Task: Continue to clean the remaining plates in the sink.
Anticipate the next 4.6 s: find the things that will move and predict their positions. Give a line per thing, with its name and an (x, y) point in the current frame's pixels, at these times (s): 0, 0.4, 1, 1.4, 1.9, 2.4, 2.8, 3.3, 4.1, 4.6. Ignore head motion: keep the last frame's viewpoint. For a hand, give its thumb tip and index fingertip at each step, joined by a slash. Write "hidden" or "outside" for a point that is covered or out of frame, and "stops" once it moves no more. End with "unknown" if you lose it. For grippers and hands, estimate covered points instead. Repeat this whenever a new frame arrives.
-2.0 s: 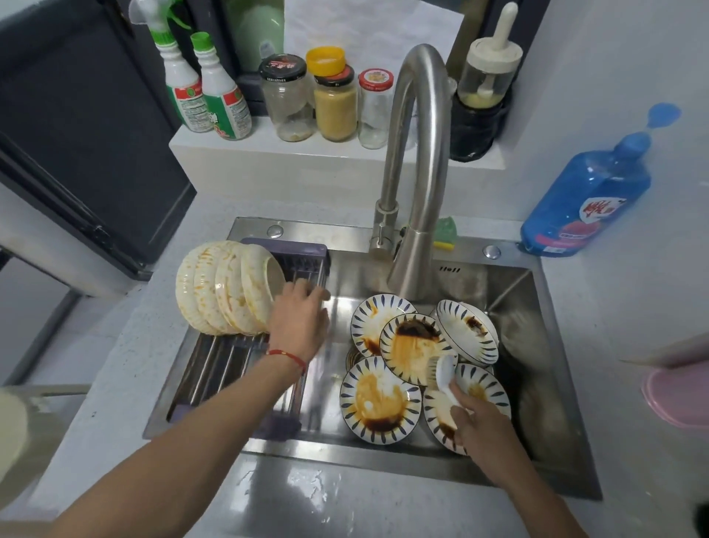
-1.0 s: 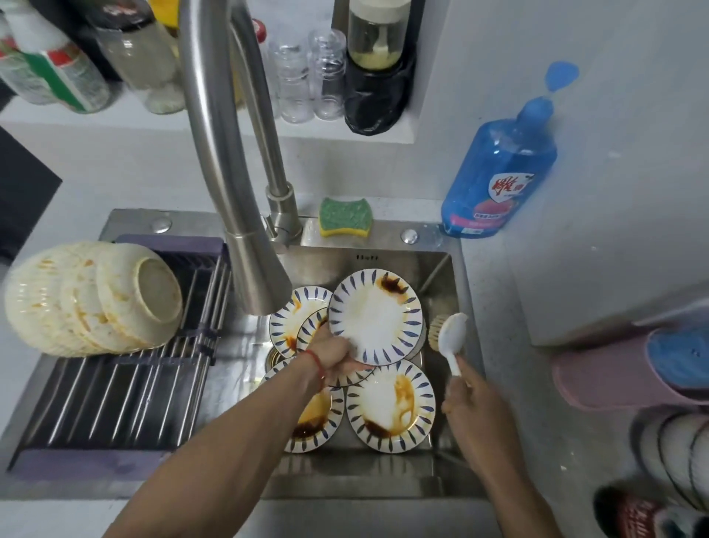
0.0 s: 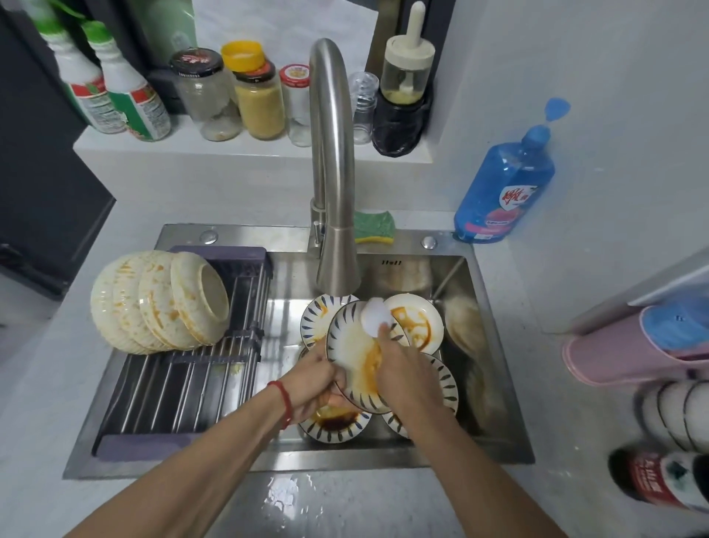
white dish brush: (376, 317) (358, 320) (373, 385) (410, 346) (404, 338) (383, 312) (351, 333) (361, 340) (393, 340) (373, 357)
white plate with blue-striped rim: (366, 355) (387, 346) (389, 351) (387, 350) (379, 348) (384, 355) (391, 352) (392, 362) (377, 352) (367, 340)
left hand: (342, 390)/(359, 348) (358, 393)/(377, 354) (351, 379)/(364, 355) (359, 381)/(364, 325) (354, 382)/(369, 330) (354, 384)/(379, 349) (352, 385)/(373, 351) (356, 390)/(375, 354) (346, 387)/(365, 332) (339, 381)/(349, 313)
right hand: (389, 360)/(386, 319) (386, 365)/(373, 316) (413, 408)/(383, 374) (437, 380)/(419, 337) (430, 375)/(417, 324) (415, 353)/(393, 304) (383, 363)/(363, 326) (399, 370)/(378, 329) (409, 385)/(395, 332) (393, 402)/(382, 348)

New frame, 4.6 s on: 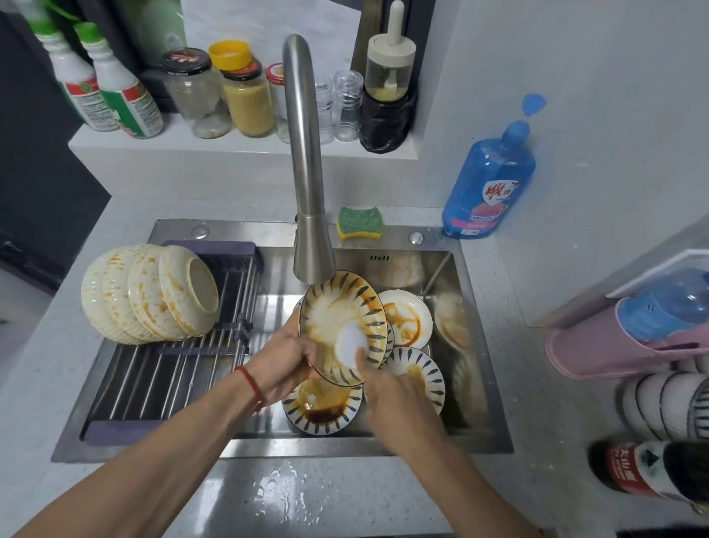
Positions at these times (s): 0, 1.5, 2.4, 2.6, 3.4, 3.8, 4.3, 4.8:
white dish brush: (352, 346) (351, 333) (345, 364) (350, 368) (393, 305) (431, 283) (362, 302) (355, 308)
white plate with blue-striped rim: (342, 327) (369, 355) (353, 336) (351, 332) (348, 346) (372, 321) (349, 334) (336, 345)
left hand: (318, 368)/(331, 304) (337, 388)/(363, 351) (325, 373)/(350, 321) (324, 367)/(348, 316) (310, 361)/(336, 327) (329, 299)/(348, 312) (357, 338)/(351, 313) (346, 347)/(345, 315)
right hand: (371, 389)/(362, 337) (381, 371)/(367, 324) (378, 411)/(364, 351) (383, 412)/(367, 357) (403, 370)/(397, 321) (400, 329)/(410, 317) (387, 345)/(379, 300) (380, 338)/(372, 303)

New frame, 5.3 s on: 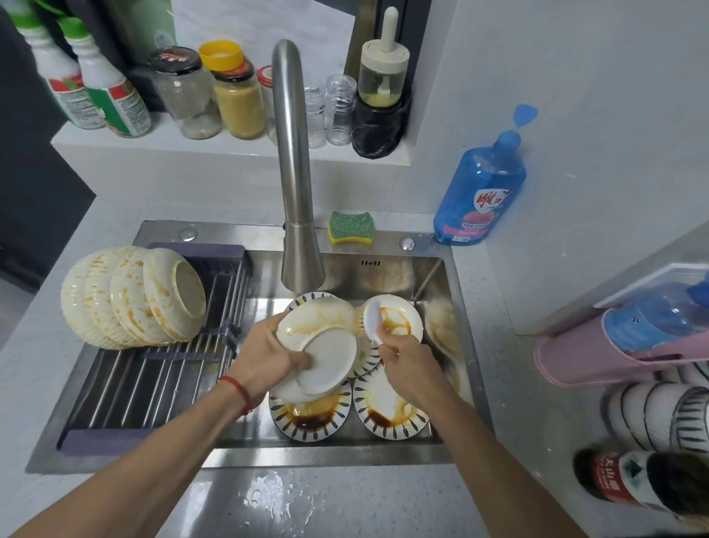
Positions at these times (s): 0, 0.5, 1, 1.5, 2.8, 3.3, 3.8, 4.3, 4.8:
white dish brush: (373, 321) (356, 322) (359, 327) (355, 331) (338, 337) (333, 337) (351, 327) (366, 334) (343, 352)
white plate with blue-striped rim: (318, 351) (303, 343) (296, 336) (294, 335) (316, 343) (317, 337) (323, 341) (325, 342) (318, 332)
left hand: (313, 367)/(313, 327) (289, 363)/(294, 319) (286, 352)/(293, 316) (297, 349)/(300, 323) (323, 360)/(310, 313) (322, 354)/(313, 305) (327, 353)/(319, 309) (325, 357)/(319, 310) (320, 349)/(312, 302)
right hand: (383, 342)/(373, 322) (377, 345)/(368, 324) (372, 352)/(367, 325) (364, 370)/(364, 322) (354, 371)/(347, 332) (351, 374)/(346, 327) (370, 367)/(366, 319) (382, 367)/(379, 319) (357, 387)/(356, 340)

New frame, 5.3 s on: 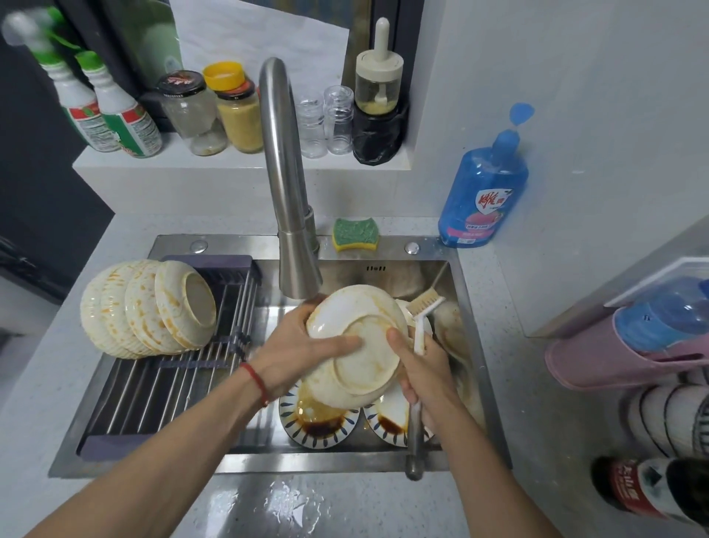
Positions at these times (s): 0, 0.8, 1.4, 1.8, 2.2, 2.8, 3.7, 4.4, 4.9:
white dish brush: (424, 307) (368, 315) (304, 345) (320, 330) (281, 333) (263, 347) (351, 370) (343, 374) (404, 358)
white plate with blue-striped rim: (354, 345) (328, 351) (291, 376) (273, 365) (239, 373) (204, 343) (204, 302) (176, 303) (182, 308)
white plate with blue-striped rim: (369, 344) (369, 344) (369, 344) (369, 344) (369, 344) (369, 344) (369, 344) (369, 344) (353, 349)
left hand: (363, 348)/(346, 314) (327, 369)/(332, 325) (291, 388)/(299, 349) (256, 394)/(271, 346) (218, 402)/(235, 356) (181, 376)/(188, 336) (208, 284)/(189, 277) (195, 305)/(186, 287) (344, 373)/(340, 377)
right hand: (387, 331)/(392, 334) (384, 357)/(382, 302) (331, 394)/(321, 330) (336, 365)/(331, 320) (295, 363)/(292, 325) (277, 371)/(268, 348) (361, 402)/(354, 381) (353, 401)/(348, 375) (408, 383)/(402, 374)

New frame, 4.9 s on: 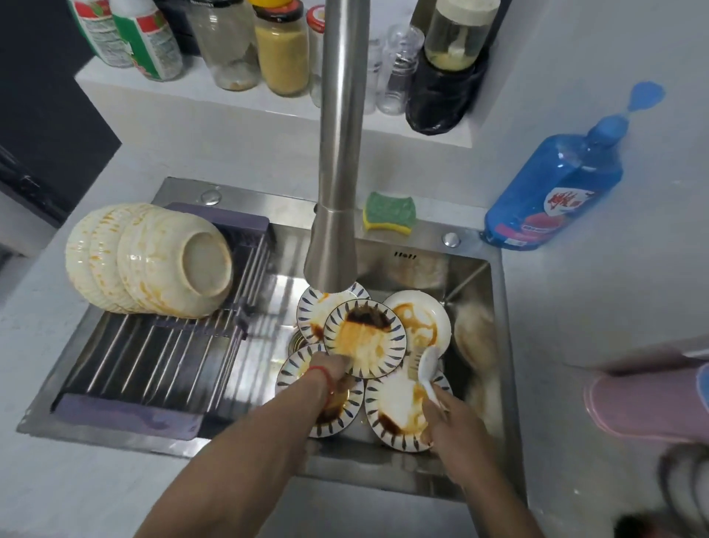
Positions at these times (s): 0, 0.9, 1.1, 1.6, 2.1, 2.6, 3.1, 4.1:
white dish brush: (427, 366) (373, 347) (338, 378) (364, 311) (345, 318) (366, 368) (367, 321) (396, 358)
white plate with blue-striped rim: (364, 337) (307, 344) (317, 354) (352, 358) (378, 346) (351, 332) (364, 357) (366, 349)
left hand: (352, 363)/(346, 365) (291, 390)/(293, 371) (296, 397)/(299, 351) (333, 405)/(349, 358) (351, 386)/(365, 341) (333, 370)/(338, 313) (333, 388)/(359, 337) (335, 383)/(363, 321)
right hand: (428, 396)/(421, 383) (380, 386)/(379, 363) (348, 420)/(350, 367) (381, 363)/(377, 307) (371, 353)/(360, 310) (404, 407)/(382, 363) (404, 371)/(392, 316) (396, 404)/(402, 346)

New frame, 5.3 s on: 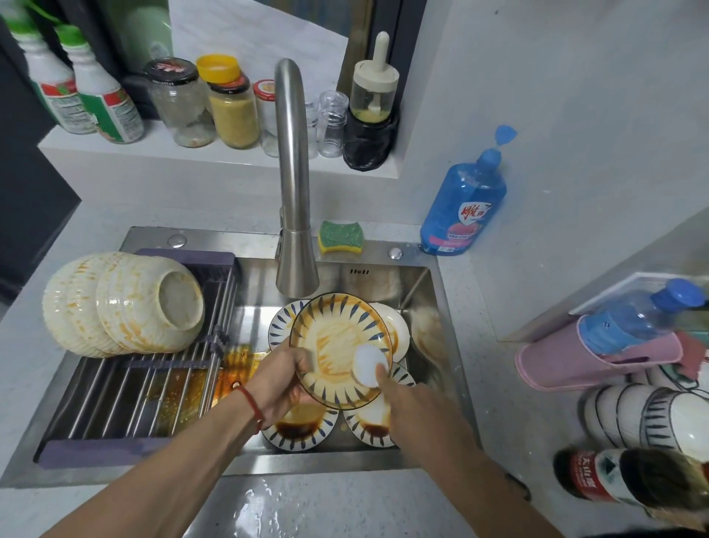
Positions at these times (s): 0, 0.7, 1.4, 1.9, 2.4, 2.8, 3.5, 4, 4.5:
white dish brush: (370, 365) (366, 346) (351, 372) (362, 360) (397, 311) (409, 317) (344, 324) (361, 318) (369, 325)
white plate with blue-striped rim: (340, 351) (344, 362) (335, 347) (327, 348) (338, 361) (350, 351) (327, 347) (322, 352) (314, 357)
left hand: (313, 376)/(313, 368) (318, 392)/(334, 347) (306, 383)/(328, 331) (299, 378)/(312, 330) (300, 365)/(321, 364) (344, 371)/(334, 347) (334, 347)/(325, 326) (329, 362)/(318, 337) (321, 367)/(305, 336)
right hand: (388, 410)/(374, 354) (375, 387)/(371, 337) (376, 408)/(361, 358) (381, 396)/(366, 347) (360, 380)/(378, 351) (376, 360)/(382, 355) (364, 364)/(366, 309) (372, 356)/(373, 311) (379, 344)/(371, 323)

